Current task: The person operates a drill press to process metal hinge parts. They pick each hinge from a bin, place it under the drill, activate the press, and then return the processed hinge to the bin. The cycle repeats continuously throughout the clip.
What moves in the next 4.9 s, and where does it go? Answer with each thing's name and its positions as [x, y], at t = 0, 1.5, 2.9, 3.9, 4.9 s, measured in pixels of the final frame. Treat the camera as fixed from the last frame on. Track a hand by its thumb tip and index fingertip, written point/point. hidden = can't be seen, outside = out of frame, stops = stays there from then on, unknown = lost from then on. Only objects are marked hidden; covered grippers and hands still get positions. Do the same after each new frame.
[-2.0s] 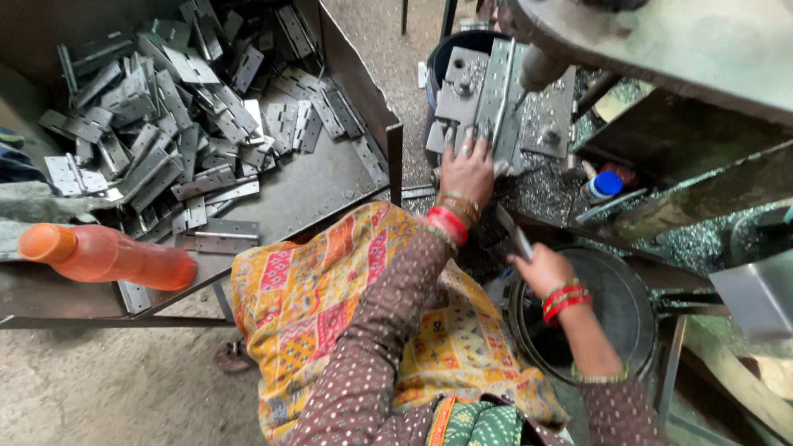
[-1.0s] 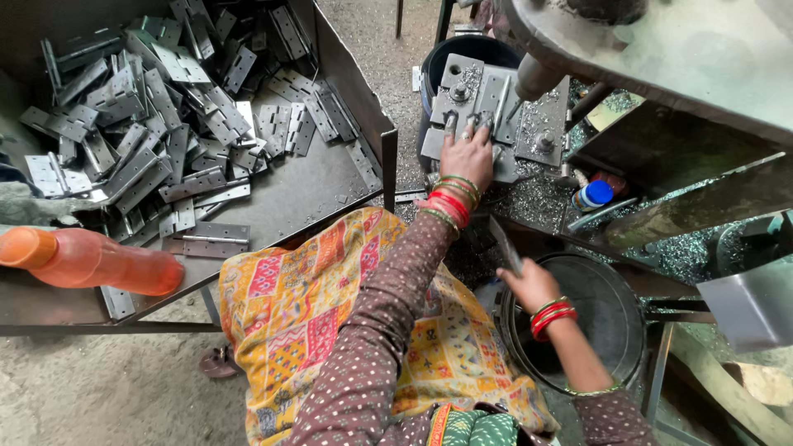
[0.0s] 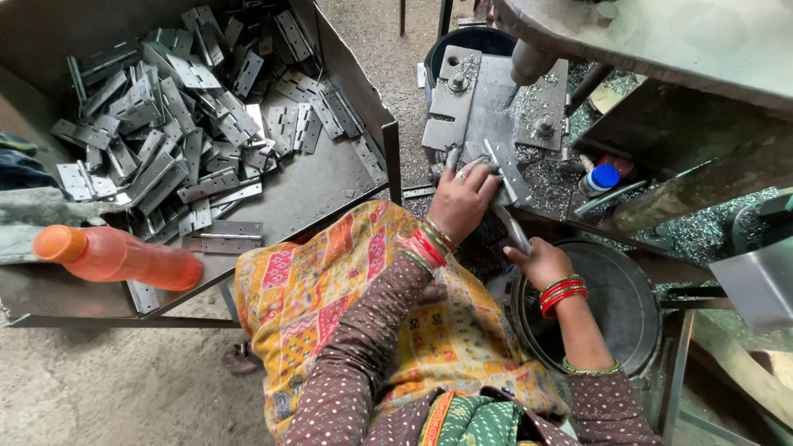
metal drill press lever handle: [513, 229] [513, 234] [510, 243] [552, 225] [513, 230]
steel butt hinge: [498, 171] [494, 116] [499, 77] stops
steel butt hinge: [230, 234] [230, 234] [230, 234] [220, 230] [493, 127]
left hand: [494, 186]/[491, 178] [488, 151]/[483, 138] [493, 137]/[493, 133] [247, 211]/[239, 210] [488, 167]/[481, 157]
right hand: [506, 250]/[529, 257] [510, 259]/[531, 263] [498, 261]/[519, 263] [543, 250]/[566, 261] [508, 253]/[531, 257]

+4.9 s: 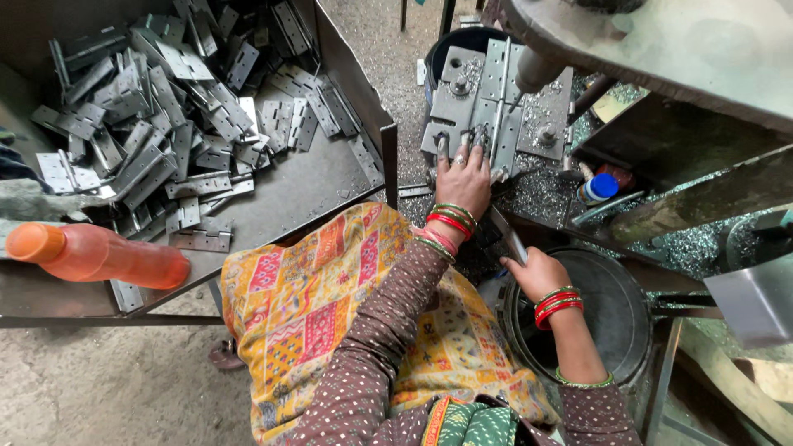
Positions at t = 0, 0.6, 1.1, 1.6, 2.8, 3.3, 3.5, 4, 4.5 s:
steel butt hinge: [494, 133] [493, 128] [495, 113] [503, 95] [508, 130] [491, 139] [498, 131] stops
left hand: [487, 172]/[480, 161] [487, 162]/[485, 150] [486, 155]/[485, 148] [486, 143]/[488, 143] [515, 161]/[515, 151] [498, 169]/[479, 144] [503, 165]/[491, 149] [497, 162]/[491, 149] [488, 160]/[483, 150]

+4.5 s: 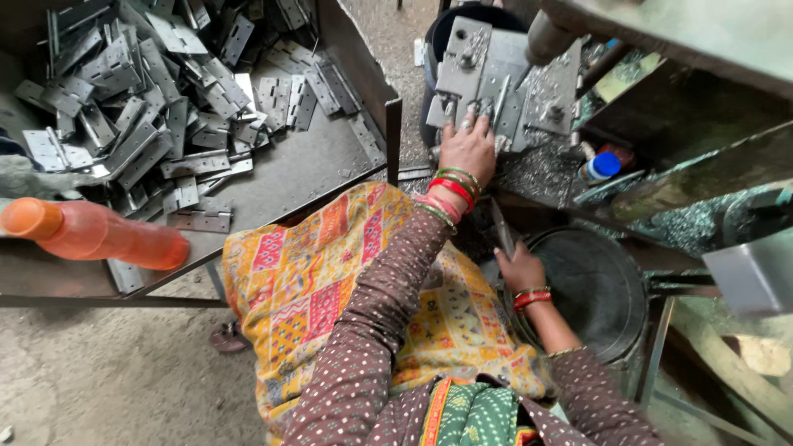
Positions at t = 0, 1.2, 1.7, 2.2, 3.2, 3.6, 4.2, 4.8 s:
metal drill press lever handle: [502, 229] [514, 219] [520, 220] [571, 211] [551, 212] [518, 213] [511, 218] [511, 220]
steel butt hinge: [499, 103] [510, 70] [508, 55] [508, 55] [508, 55] [508, 55] [508, 55] [510, 45]
steel butt hinge: hidden hidden hidden [219, 172] [261, 171] [429, 141] [499, 117] [500, 108]
left hand: [491, 138]/[485, 129] [495, 123]/[497, 119] [486, 128]/[483, 113] [244, 162]/[228, 140] [268, 180]/[255, 174] [397, 152]/[398, 134] [500, 150]/[490, 138] [492, 143]/[491, 130]
right hand: [494, 246]/[512, 248] [508, 242]/[529, 245] [506, 245]/[523, 247] [562, 236]/[585, 246] [538, 230]/[562, 243] [512, 235]/[534, 241] [505, 239]/[526, 244] [508, 243]/[529, 248]

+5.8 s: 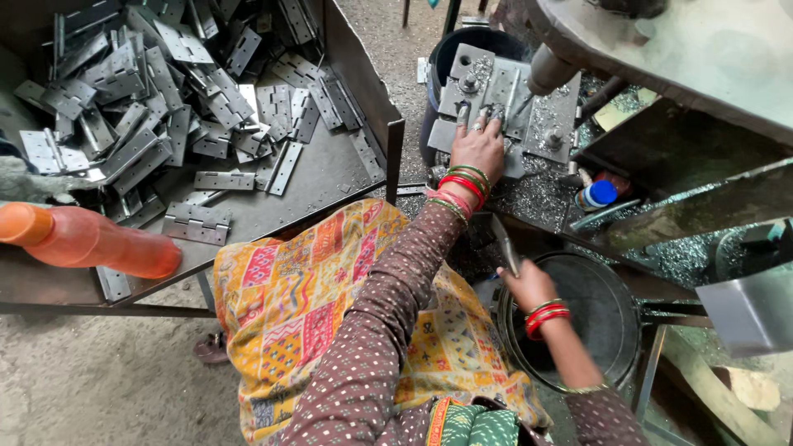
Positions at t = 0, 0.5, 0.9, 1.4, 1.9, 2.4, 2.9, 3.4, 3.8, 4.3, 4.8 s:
metal drill press lever handle: [506, 247] [504, 248] [509, 236] [507, 234] [508, 239] [506, 244] [500, 249] [502, 251] [503, 252] [503, 251] [545, 235]
steel butt hinge: [509, 98] [512, 82] [499, 167] [462, 123] [501, 138] [501, 129] [502, 128] [503, 114] [511, 98] [514, 83] [510, 86]
left hand: [494, 146]/[494, 140] [494, 127]/[494, 132] [489, 201]/[492, 188] [499, 155]/[505, 131] [499, 168]/[488, 155] [493, 157]/[490, 148] [490, 163]/[488, 151] [492, 157]/[489, 145] [501, 147]/[497, 142] [504, 134]/[502, 135] [322, 169]/[296, 153]
right hand: [499, 264]/[518, 268] [497, 265]/[514, 270] [501, 256]/[523, 265] [502, 256]/[523, 264] [504, 259]/[524, 270] [502, 264]/[521, 269] [492, 266]/[510, 270] [493, 272]/[509, 278] [494, 268]/[515, 269] [496, 263]/[515, 268] [534, 256]/[557, 270]

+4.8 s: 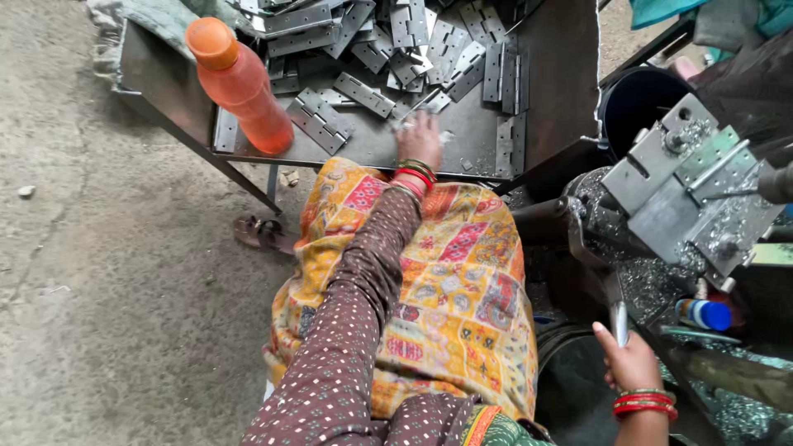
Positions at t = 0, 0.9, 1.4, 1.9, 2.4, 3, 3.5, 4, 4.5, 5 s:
metal drill press lever handle: [618, 316] [598, 306] [583, 294] [583, 296] [579, 298] [583, 293] [582, 296] [567, 303] [585, 297] [583, 293]
steel butt hinge: [719, 167] [719, 167] [719, 167] [720, 154] [728, 146] hidden hidden hidden hidden hidden
steel butt hinge: [421, 111] [521, 108] [652, 193] [670, 200] [674, 193] [682, 182] [702, 173] [710, 159] [663, 260] [642, 182]
left hand: [448, 132]/[434, 103] [489, 135]/[488, 113] [609, 214]/[612, 176] [630, 228]/[618, 206] [624, 217]/[623, 204] [629, 208]/[630, 197] [630, 202]/[630, 199] [644, 187]/[644, 182] [610, 264]/[617, 257] [620, 214]/[625, 191]
right hand: [595, 328]/[608, 353] [581, 323]/[589, 344] [564, 311]/[577, 328] [565, 314]/[579, 332] [558, 317]/[573, 333] [564, 314]/[579, 331] [566, 316]/[577, 333] [551, 315]/[562, 328] [568, 311]/[580, 330] [568, 309]/[580, 326]

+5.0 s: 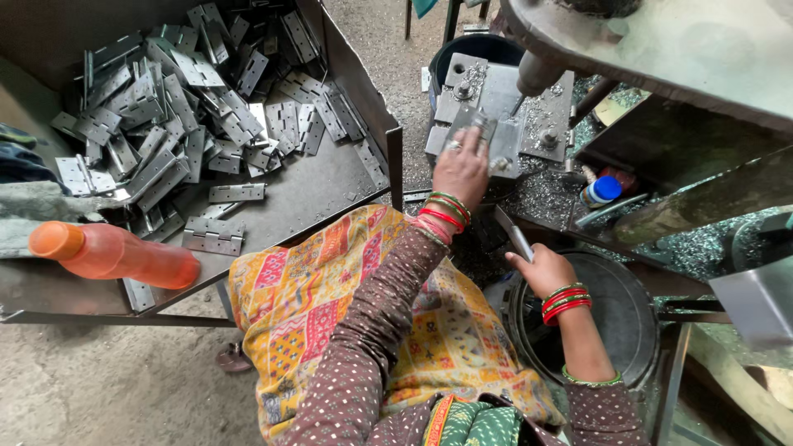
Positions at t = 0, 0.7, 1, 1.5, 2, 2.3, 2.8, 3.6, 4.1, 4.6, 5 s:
metal drill press lever handle: [514, 234] [512, 252] [515, 242] [516, 242] [512, 247] [508, 254] [514, 249] [515, 248] [548, 236] [570, 233] [558, 237]
steel butt hinge: [471, 130] [500, 129] [496, 132] [497, 129] [498, 117] [505, 101] [506, 87] [507, 87] [476, 98] stops
left hand: [488, 159]/[481, 140] [508, 161]/[494, 146] [498, 163]/[487, 146] [493, 161]/[489, 150] [490, 162]/[488, 155] [500, 146]/[497, 143] [503, 137]/[501, 139] [505, 129]/[499, 128] [345, 164]/[333, 144] [263, 211]/[217, 191] [276, 199]/[275, 192]
right hand: [510, 254]/[532, 262] [502, 272]/[522, 275] [510, 265]/[530, 269] [511, 263]/[530, 267] [506, 265]/[526, 270] [501, 269]/[521, 274] [506, 268]/[525, 273] [506, 267]/[526, 274] [536, 257]/[561, 272] [564, 257]/[588, 270] [550, 258]/[572, 270]

